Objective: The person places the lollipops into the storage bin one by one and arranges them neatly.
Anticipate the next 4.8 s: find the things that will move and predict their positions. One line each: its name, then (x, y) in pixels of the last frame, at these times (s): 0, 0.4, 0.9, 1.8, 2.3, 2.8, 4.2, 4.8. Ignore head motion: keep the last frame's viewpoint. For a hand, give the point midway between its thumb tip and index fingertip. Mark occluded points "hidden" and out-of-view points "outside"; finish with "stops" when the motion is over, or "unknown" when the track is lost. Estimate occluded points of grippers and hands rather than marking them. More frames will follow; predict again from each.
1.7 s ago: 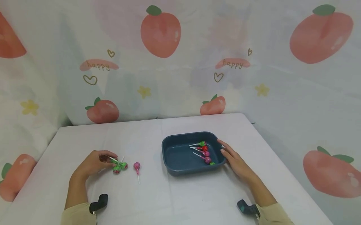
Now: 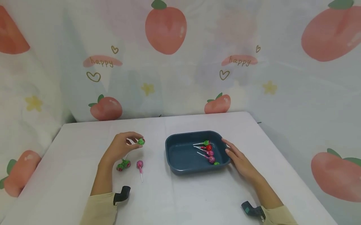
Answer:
green lollipop: (140, 142) (156, 140) (174, 143) (187, 145) stops
left hand: (150, 142) (164, 141) (182, 143) (194, 146) (193, 146) (192, 144) (188, 145) (169, 143)

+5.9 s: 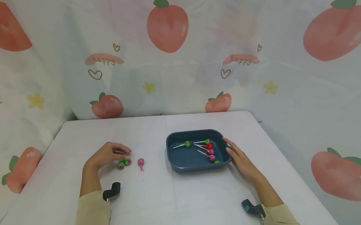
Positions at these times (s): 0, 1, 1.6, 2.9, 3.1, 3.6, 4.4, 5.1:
green lollipop: (127, 162) (127, 161) (128, 155) (161, 138) (167, 139) (181, 141) (189, 148) (187, 150)
left hand: (136, 155) (136, 161) (137, 156) (170, 139) (176, 140) (190, 142) (197, 148) (195, 149)

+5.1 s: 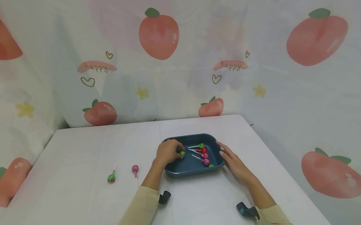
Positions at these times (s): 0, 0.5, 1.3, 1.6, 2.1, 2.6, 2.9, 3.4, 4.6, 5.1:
left hand: (190, 153) (189, 153) (188, 152) (189, 151) (187, 153) (173, 151) (160, 155) (148, 164) stops

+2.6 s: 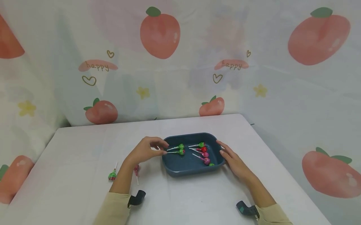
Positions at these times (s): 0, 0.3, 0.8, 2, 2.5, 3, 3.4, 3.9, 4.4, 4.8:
pink lollipop: (136, 169) (136, 169) (136, 169) (137, 165) (138, 163) (145, 151) (157, 147) (170, 142) (182, 147) (184, 151)
left hand: (174, 150) (161, 154) (149, 163) (146, 165) (147, 164) (154, 153) (166, 147) (179, 143) (191, 148) (191, 152)

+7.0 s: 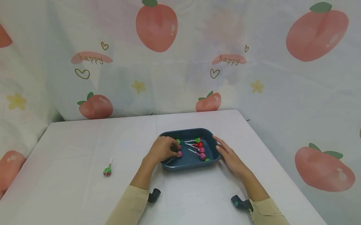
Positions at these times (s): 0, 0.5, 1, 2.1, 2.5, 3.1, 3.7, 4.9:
green lollipop: (107, 171) (107, 171) (107, 171) (107, 171) (107, 171) (105, 173) (105, 172) (119, 147)
left hand: (186, 152) (181, 151) (170, 149) (130, 153) (122, 157) (113, 170) (116, 173) (129, 149)

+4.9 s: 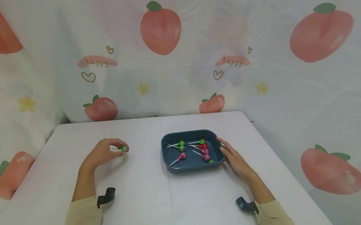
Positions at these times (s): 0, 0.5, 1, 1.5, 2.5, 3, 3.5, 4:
green lollipop: (125, 149) (141, 144) (152, 144) (161, 144) (182, 148) (185, 154) stops
left hand: (134, 150) (149, 144) (161, 145) (170, 145) (190, 149) (193, 155) stops

